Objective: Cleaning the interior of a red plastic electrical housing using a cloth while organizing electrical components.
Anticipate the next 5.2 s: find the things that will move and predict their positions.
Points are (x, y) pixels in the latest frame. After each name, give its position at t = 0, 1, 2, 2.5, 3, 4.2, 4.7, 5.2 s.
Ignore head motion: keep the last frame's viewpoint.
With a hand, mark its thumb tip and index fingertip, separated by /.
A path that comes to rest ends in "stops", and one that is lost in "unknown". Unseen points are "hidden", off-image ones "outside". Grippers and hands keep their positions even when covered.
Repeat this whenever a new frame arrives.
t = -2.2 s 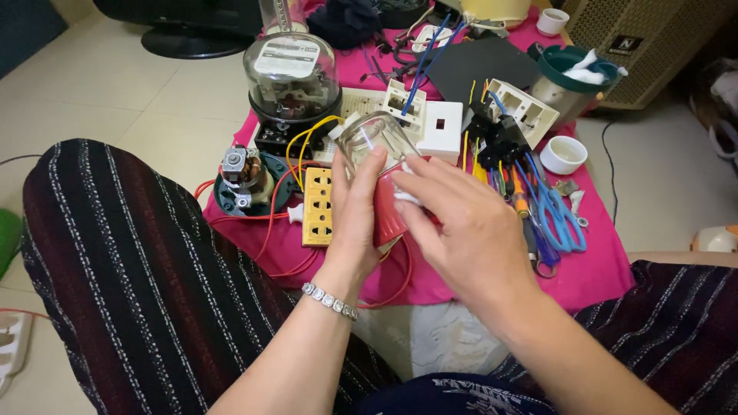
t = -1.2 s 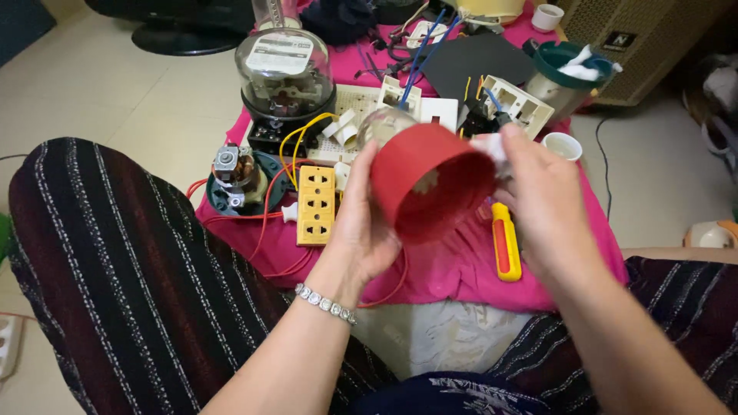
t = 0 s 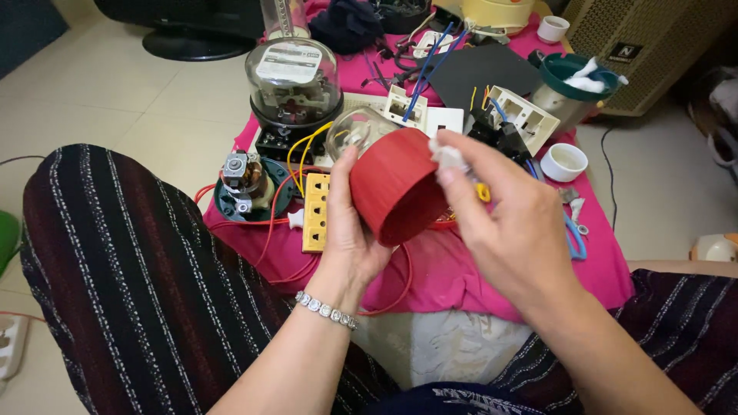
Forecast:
clear blender cup with red base: (389, 173) (397, 172) (409, 178) (388, 171) (414, 173) (409, 179) (390, 175) (397, 177)
small white cloth wad: (449, 158) (479, 174) (469, 213) (390, 195) hidden hidden (467, 165) (457, 152)
left hand: (346, 153)/(387, 153) (348, 140)/(383, 153) (369, 143)/(387, 149) (372, 163)/(373, 146) (373, 159)/(390, 154) (369, 134)/(385, 147) (340, 150)/(379, 150) (352, 153)/(383, 147)
right hand: (450, 180)/(445, 135) (495, 158)/(473, 156) (479, 183)/(456, 187) (389, 221)/(382, 194) (472, 183)/(447, 185) (468, 170)/(445, 180) (479, 162)/(453, 160) (468, 157)/(446, 167)

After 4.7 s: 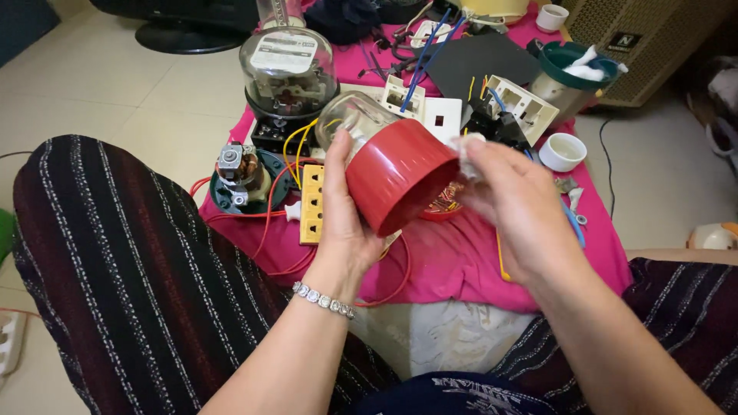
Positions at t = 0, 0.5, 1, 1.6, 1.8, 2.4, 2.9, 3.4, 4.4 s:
clear blender cup with red base: (389, 164) (396, 165) (424, 160) (417, 170) (417, 169) (419, 177) (416, 182) (439, 196) (426, 209)
small white cloth wad: (467, 152) (456, 138) (495, 188) (466, 153) (462, 148) (449, 131) (439, 149) (435, 133) (421, 165)
left hand: (338, 138)/(377, 138) (350, 141)/(382, 136) (372, 141)/(406, 143) (382, 149)/(400, 149) (384, 135)/(367, 137) (389, 137)/(396, 151) (404, 148)/(372, 147) (395, 153)/(431, 159) (420, 145)/(411, 170)
right hand: (478, 148)/(453, 147) (468, 143)/(445, 154) (487, 148)/(469, 160) (473, 154)/(445, 160) (463, 181)/(435, 202) (444, 141)/(446, 131) (446, 163)/(441, 153) (451, 129)/(448, 118) (430, 165)/(427, 153)

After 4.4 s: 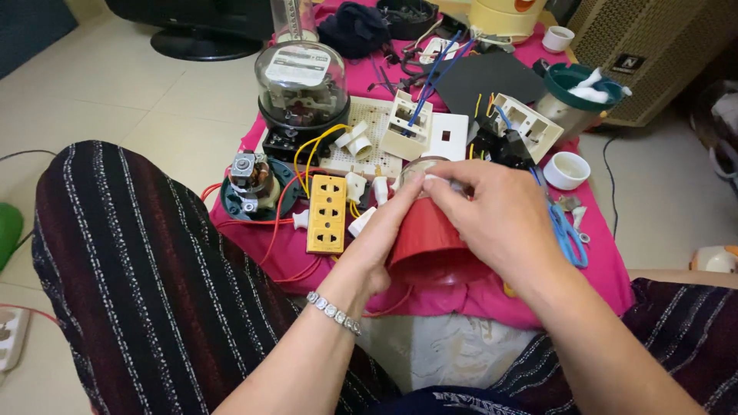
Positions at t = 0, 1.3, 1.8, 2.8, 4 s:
clear blender cup with red base: (432, 225) (447, 211) (441, 203) (447, 215) (420, 205)
small white cloth wad: (429, 182) (474, 143) (475, 171) (470, 155) (450, 183)
left hand: (430, 163)/(418, 185) (426, 170)/(434, 194) (417, 169)/(421, 180) (425, 173)/(435, 194) (437, 180)/(383, 151)
right hand: (438, 183)/(436, 170) (476, 145)/(467, 138) (471, 173)/(466, 180) (475, 156)/(464, 147) (444, 190)/(449, 200)

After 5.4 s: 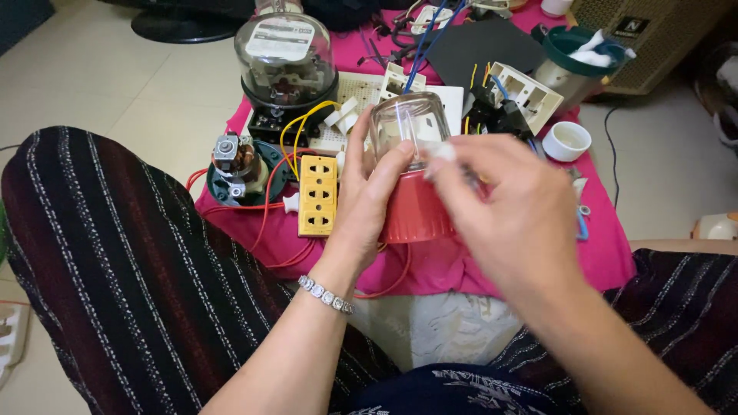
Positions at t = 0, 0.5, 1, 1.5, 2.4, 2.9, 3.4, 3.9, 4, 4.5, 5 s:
clear blender cup with red base: (413, 171) (429, 164) (439, 176) (436, 176) (428, 178) (442, 182) (434, 182) (435, 180) (432, 178) (436, 176) (421, 193)
small white cloth wad: (439, 156) (468, 98) (472, 136) (469, 101) (427, 139) (468, 117) (456, 112) (454, 106) (460, 118) (454, 132) (448, 146)
left hand: (404, 152)/(374, 105) (388, 128)/(378, 112) (405, 130)/(415, 142) (398, 128)/(423, 152) (395, 147)/(415, 149) (411, 133)/(428, 154) (398, 129)/(425, 152) (412, 128)/(424, 144) (404, 124)/(417, 138) (407, 130)/(398, 143) (415, 135)/(386, 144)
right hand: (443, 165)/(444, 145) (472, 110)/(458, 111) (471, 138)/(469, 147) (476, 109)/(466, 104) (432, 138)/(442, 147) (473, 115)/(469, 119) (451, 120)/(455, 105) (458, 109)/(450, 104) (459, 124)/(451, 122) (459, 157)/(461, 159) (449, 153)/(449, 150)

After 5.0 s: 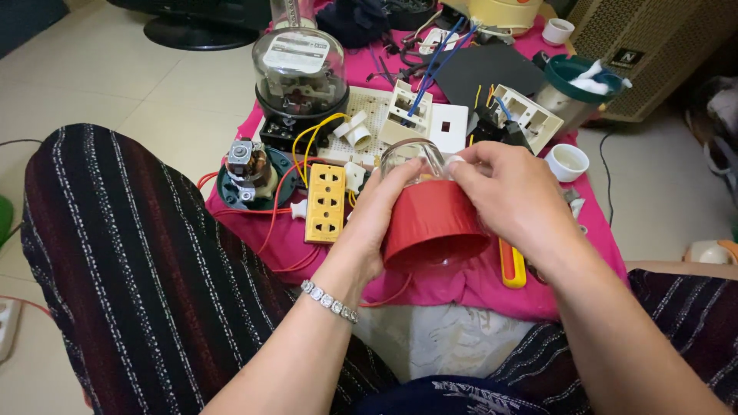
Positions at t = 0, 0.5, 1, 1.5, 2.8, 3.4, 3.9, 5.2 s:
clear blender cup with red base: (428, 206) (446, 209) (431, 191) (437, 201) (433, 193) (429, 192) (436, 180) (433, 168)
small white cloth wad: (454, 164) (465, 136) (464, 162) (447, 130) hidden (448, 147) hidden hidden
left hand: (426, 152)/(395, 159) (433, 163)/(424, 166) (413, 145)/(402, 153) (424, 155)/(414, 158) (416, 161)/(394, 164) (429, 155)/(403, 155) (389, 138)/(420, 159) (375, 145)/(430, 154)
right hand: (456, 170)/(455, 167) (470, 133)/(459, 130) (469, 168)/(462, 178) (451, 140)/(446, 127) (462, 167)/(462, 191) (451, 160)/(442, 143) (462, 149)/(451, 163) (479, 154)/(458, 158)

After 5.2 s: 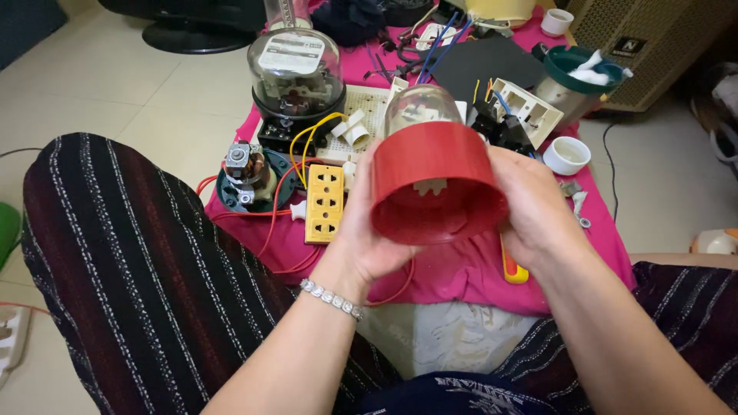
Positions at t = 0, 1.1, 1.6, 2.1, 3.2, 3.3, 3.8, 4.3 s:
clear blender cup with red base: (434, 165) (467, 212) (471, 238) (471, 239) (474, 239) (477, 239) (476, 234) (471, 235)
small white cloth wad: hidden (504, 152) (477, 197) (474, 222) (477, 175) (493, 177) (516, 224) (457, 174)
left hand: (374, 143)/(431, 150) (478, 249)/(450, 169) (489, 263)/(462, 185) (484, 272)/(469, 191) (488, 280)/(462, 191) (491, 280)/(463, 191) (483, 270)/(460, 191) (484, 270)/(462, 191)
right hand: (480, 149)/(459, 153) (504, 162)/(499, 153) (484, 209)/(478, 184) (476, 235)/(473, 216) (486, 176)/(476, 175) (501, 180)/(490, 179) (517, 239)/(518, 214) (466, 181)/(466, 178)

